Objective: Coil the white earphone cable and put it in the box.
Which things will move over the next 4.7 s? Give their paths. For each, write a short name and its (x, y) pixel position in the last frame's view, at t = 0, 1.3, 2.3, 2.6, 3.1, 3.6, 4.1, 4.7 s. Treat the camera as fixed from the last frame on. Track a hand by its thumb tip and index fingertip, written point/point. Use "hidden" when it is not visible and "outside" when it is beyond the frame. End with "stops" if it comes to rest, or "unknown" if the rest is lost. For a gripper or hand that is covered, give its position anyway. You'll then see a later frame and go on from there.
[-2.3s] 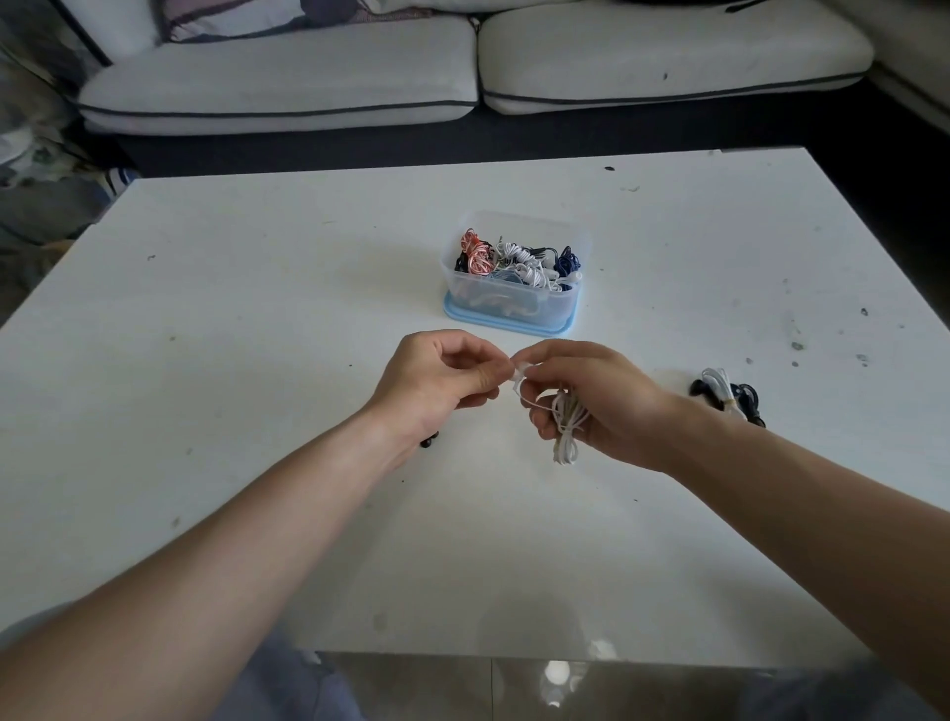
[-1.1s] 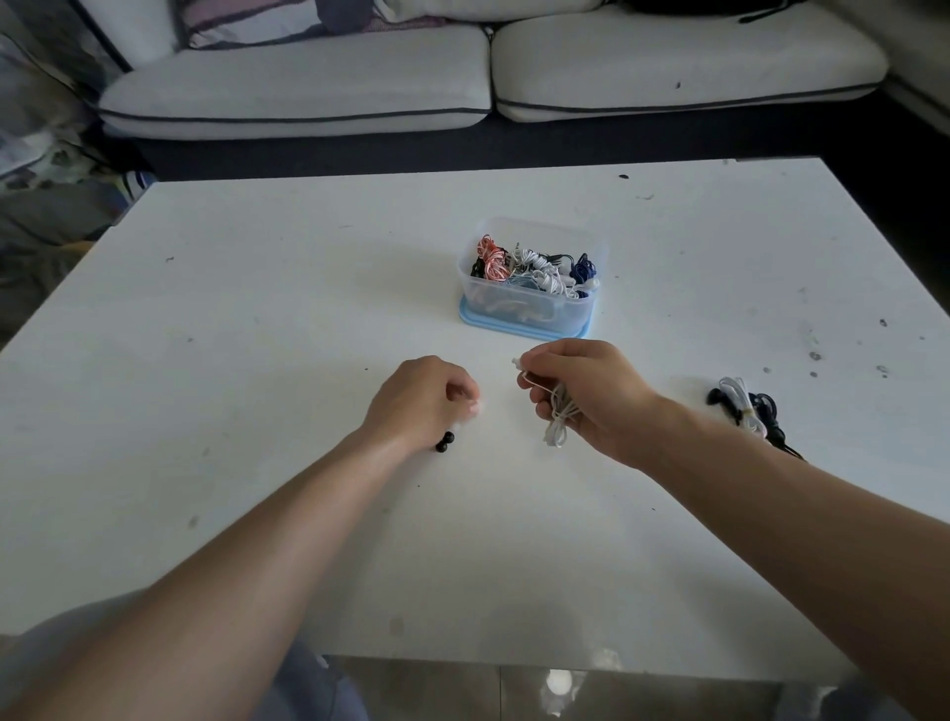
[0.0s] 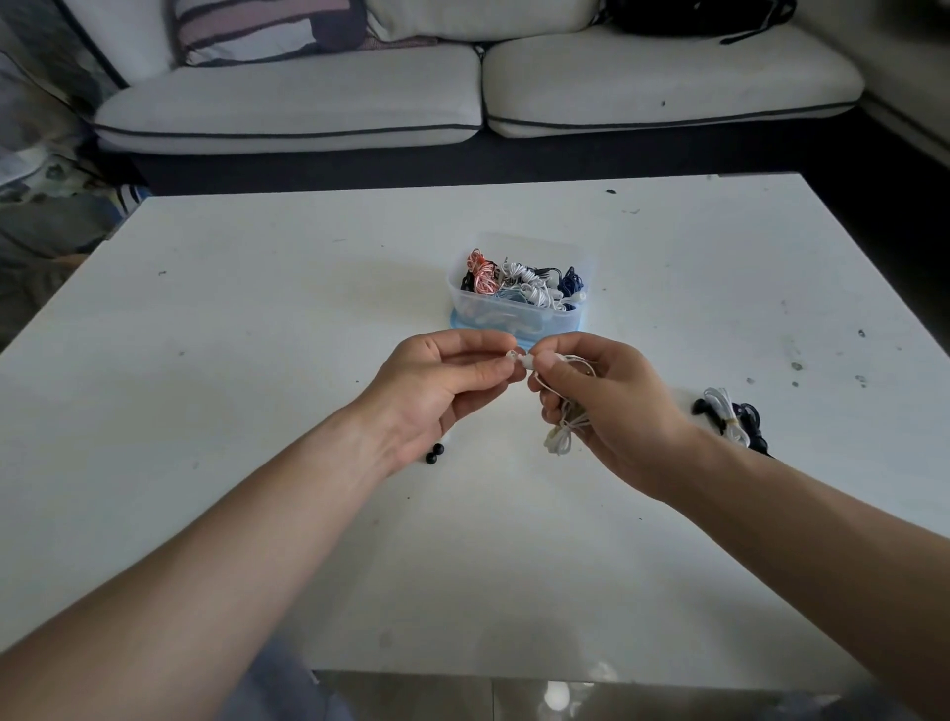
coiled white earphones: (566, 421) (615, 444) (622, 434) (624, 436) (627, 437) (629, 430) (630, 447) (615, 441)
translucent white ear tip: (515, 355) (554, 392) (561, 395) (565, 395) (565, 401) (564, 389) hidden hidden
left hand: (507, 372)/(511, 346) (555, 402)/(554, 386) (554, 404)/(560, 385) (556, 402)/(562, 383) (554, 414)/(561, 390) (560, 402)/(562, 374) (557, 390)/(563, 393) (560, 372)/(554, 365)
right hand: (536, 361)/(531, 368) (567, 393)/(563, 401) (574, 389)/(569, 399) (577, 389)/(572, 397) (577, 396)/(572, 401) (577, 384)/(571, 378) (560, 410)/(583, 390) (538, 409)/(564, 381)

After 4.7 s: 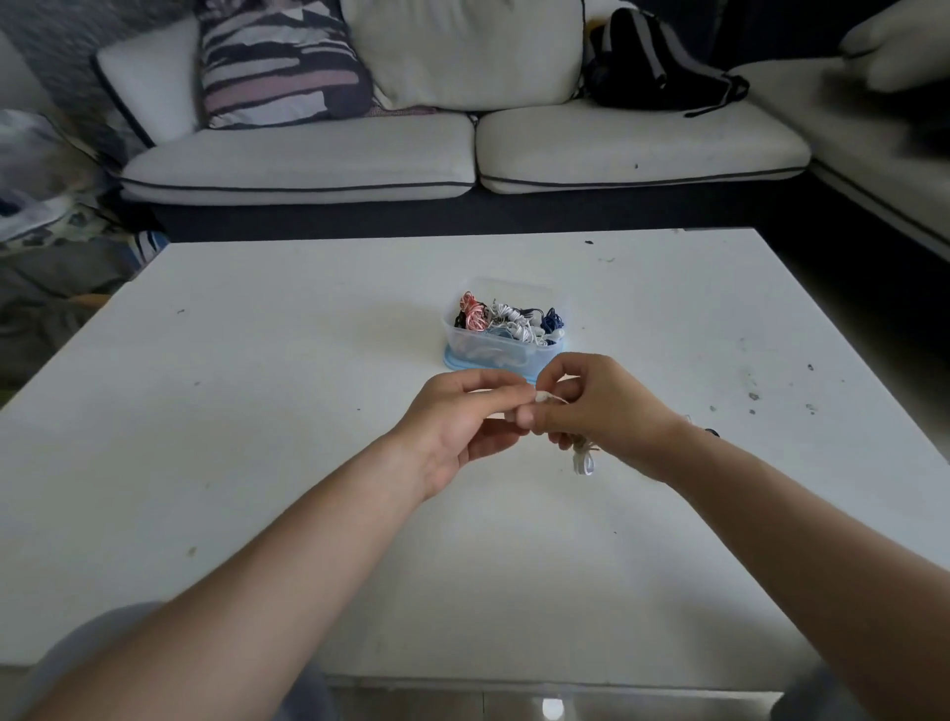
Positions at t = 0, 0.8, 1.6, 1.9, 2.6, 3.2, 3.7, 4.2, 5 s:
coiled white earphones: (582, 450) (525, 289) (503, 308) (516, 304) stops
white earphones with tan band: (669, 418) (669, 418) (669, 418) (669, 418) (727, 462) (680, 387) (589, 392) (541, 429) (559, 458)
left hand: (534, 391)/(529, 385) (489, 259)/(490, 252) (459, 288)/(477, 275) (496, 303)/(510, 294) (631, 416)/(636, 405) (623, 391)/(638, 393) (503, 413)/(516, 400) (518, 396)/(516, 381) (527, 406)/(512, 389)
right hand: (515, 422)/(538, 399) (506, 278)/(510, 260) (541, 290)/(510, 292) (610, 309)/(582, 311) (702, 436)/(708, 430) (634, 371)/(630, 377) (556, 404)/(564, 382) (515, 392)/(526, 393) (527, 390)/(526, 394)

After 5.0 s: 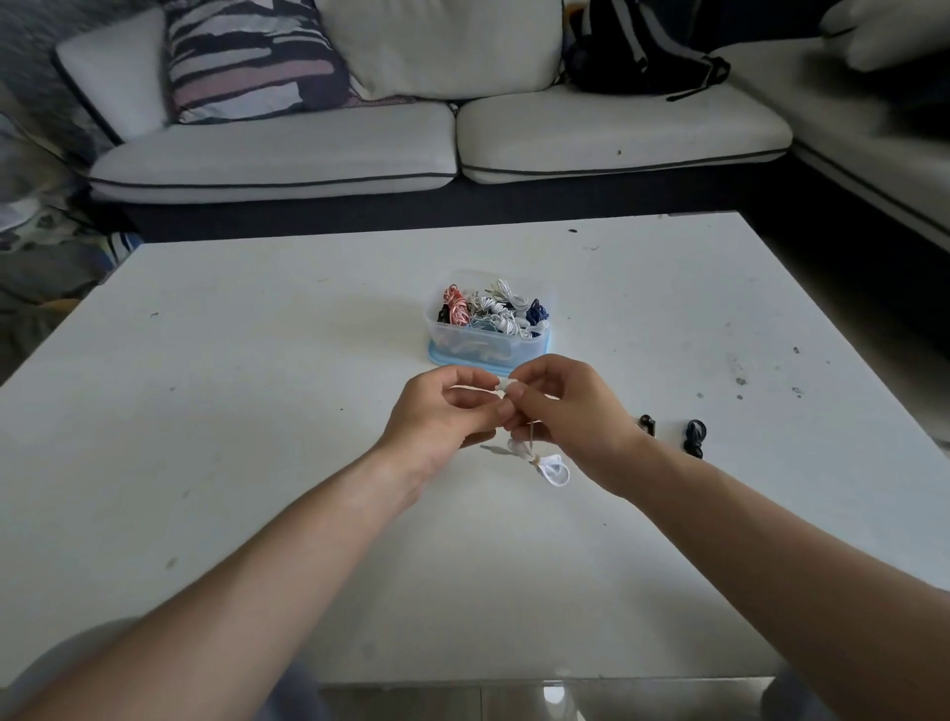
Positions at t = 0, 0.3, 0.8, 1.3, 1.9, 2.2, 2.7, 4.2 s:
translucent white ear tip: (422, 441) (422, 441) (432, 436) (453, 413) (485, 379) (490, 381) (493, 379) (499, 398)
left hand: (511, 405)/(496, 387) (416, 383)/(421, 376) (432, 432)/(438, 437) (463, 385)/(467, 377) (485, 390)/(482, 365) (489, 393)/(485, 365) (496, 386)/(485, 359) (421, 438)/(421, 436)

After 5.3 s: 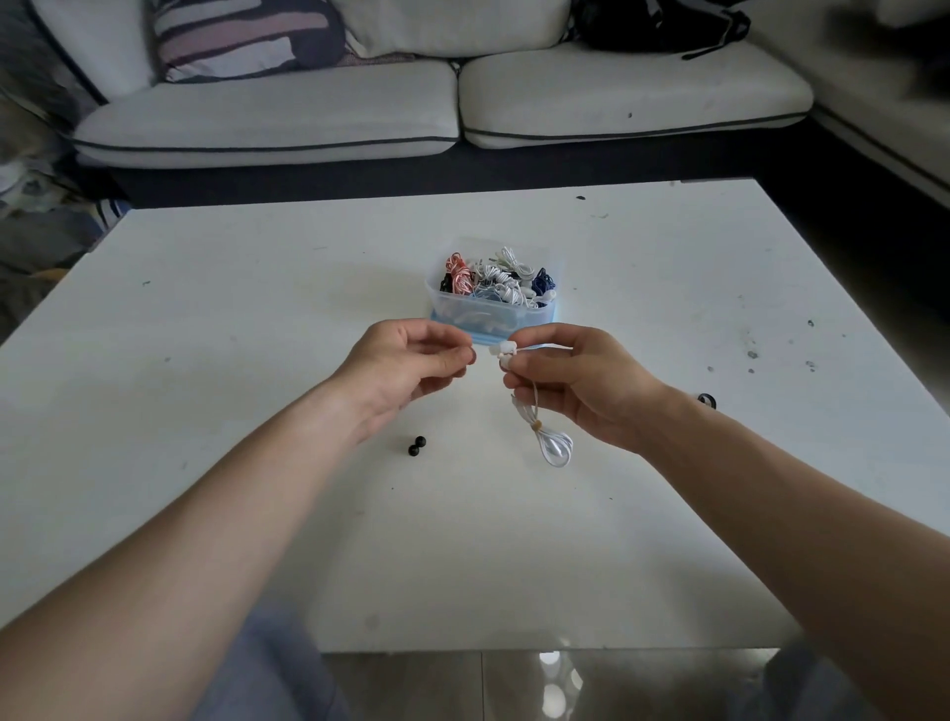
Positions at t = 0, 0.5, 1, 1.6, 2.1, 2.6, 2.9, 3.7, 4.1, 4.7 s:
white earphones with tan band: (542, 431) (535, 422) (533, 420) (534, 424) (541, 427) (545, 421) (549, 426) (553, 427) (527, 396) (509, 259)
translucent white ear tip: hidden (480, 343) (489, 349) (492, 356) (495, 369) (498, 362) (501, 373) hidden hidden hidden
left hand: (470, 358)/(468, 344) (471, 351)/(478, 329) (481, 350)/(479, 329) (482, 362)/(481, 339) (485, 377)/(484, 351) (486, 370)/(490, 346) (488, 379)/(490, 356) (512, 370)/(517, 350) (498, 347)/(505, 332) (490, 240)/(492, 226)
right hand: (510, 365)/(512, 345) (510, 356)/(517, 350) (510, 359)/(507, 352) (512, 361)/(507, 358) (512, 370)/(502, 368) (517, 367)/(512, 363) (515, 378)/(513, 373) (512, 377)/(521, 366) (542, 348)/(531, 321) (520, 289)/(524, 269)

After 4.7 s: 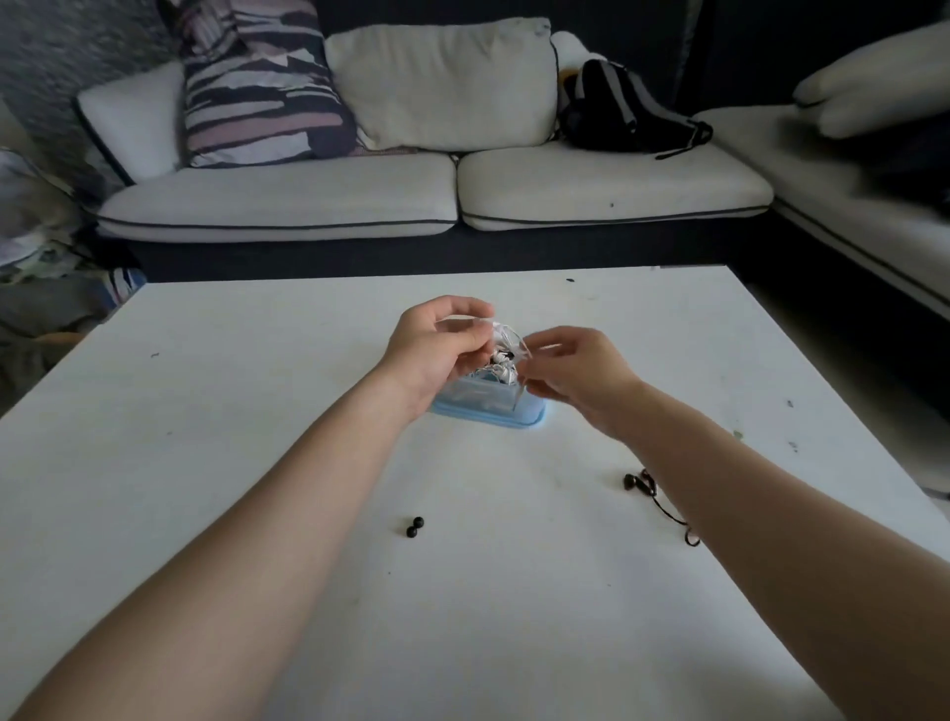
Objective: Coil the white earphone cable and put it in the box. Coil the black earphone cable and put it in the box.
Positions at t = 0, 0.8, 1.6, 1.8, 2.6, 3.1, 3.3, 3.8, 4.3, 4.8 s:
white earphones with tan band: (508, 348) (505, 364) (519, 366) stops
coiled black earphones: (661, 502) (661, 502) (696, 517) (666, 523) (550, 542) (531, 540) (512, 538) (500, 532) stops
black ear tip: (411, 532) (411, 532) hidden hidden (413, 525) (435, 500) (445, 489) (473, 456) (481, 458) (481, 457)
left hand: (490, 331)/(492, 319) (487, 365)/(481, 360) (578, 442)/(583, 445) (526, 456)/(529, 457) (419, 542)/(414, 517) (411, 512)/(416, 498) (452, 498)/(454, 482) (465, 474)/(470, 446) (476, 476)/(475, 448) (475, 470)/(477, 449)
right hand: (517, 373)/(521, 354) (531, 348)/(499, 347) (641, 487)/(630, 477) (613, 492)/(604, 486) (502, 483)/(512, 469) (490, 473)/(490, 475) (495, 470)/(488, 465) (498, 452)/(503, 447) stops

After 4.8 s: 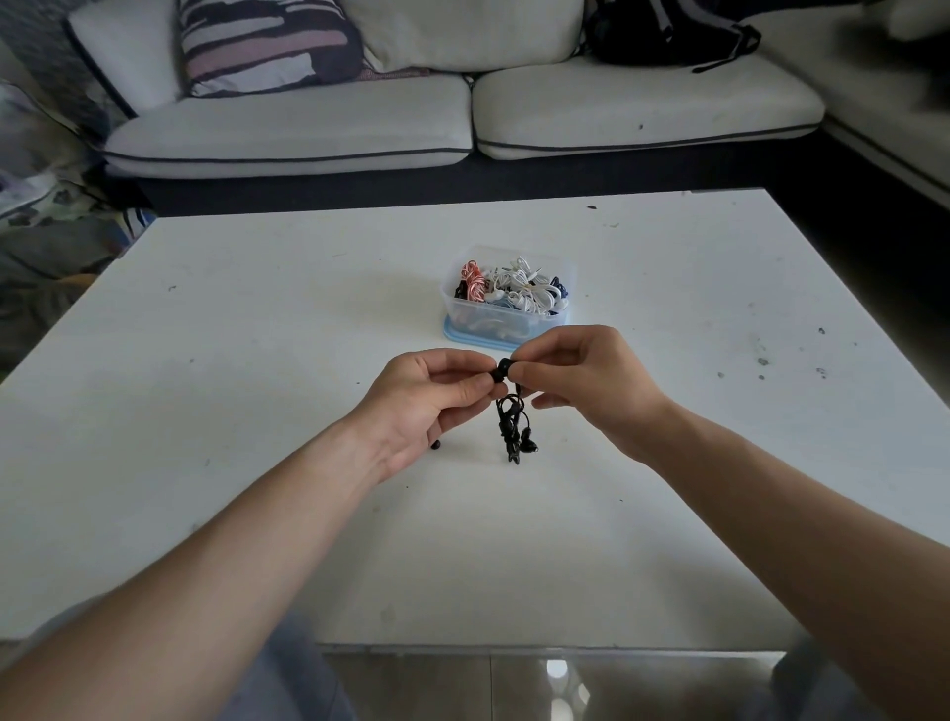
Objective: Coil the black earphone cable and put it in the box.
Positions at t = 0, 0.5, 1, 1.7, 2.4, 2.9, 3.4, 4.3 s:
black ear tip: (496, 375) (497, 373) (498, 375) (498, 373) (499, 371) (499, 369) (516, 377) hidden
left hand: (489, 388)/(491, 366) (489, 384)/(491, 367) (490, 386)/(492, 370) (492, 385)/(495, 368) (491, 382)/(493, 367) (493, 378)/(492, 364) (440, 450)/(448, 439) (485, 433)/(500, 423)
right hand: (513, 374)/(515, 370) (510, 374)/(515, 370) (509, 375)/(514, 374) (512, 376)/(512, 374) (512, 375)/(514, 371) (512, 373)/(514, 370) (528, 387)/(509, 381) (543, 432)/(537, 423)

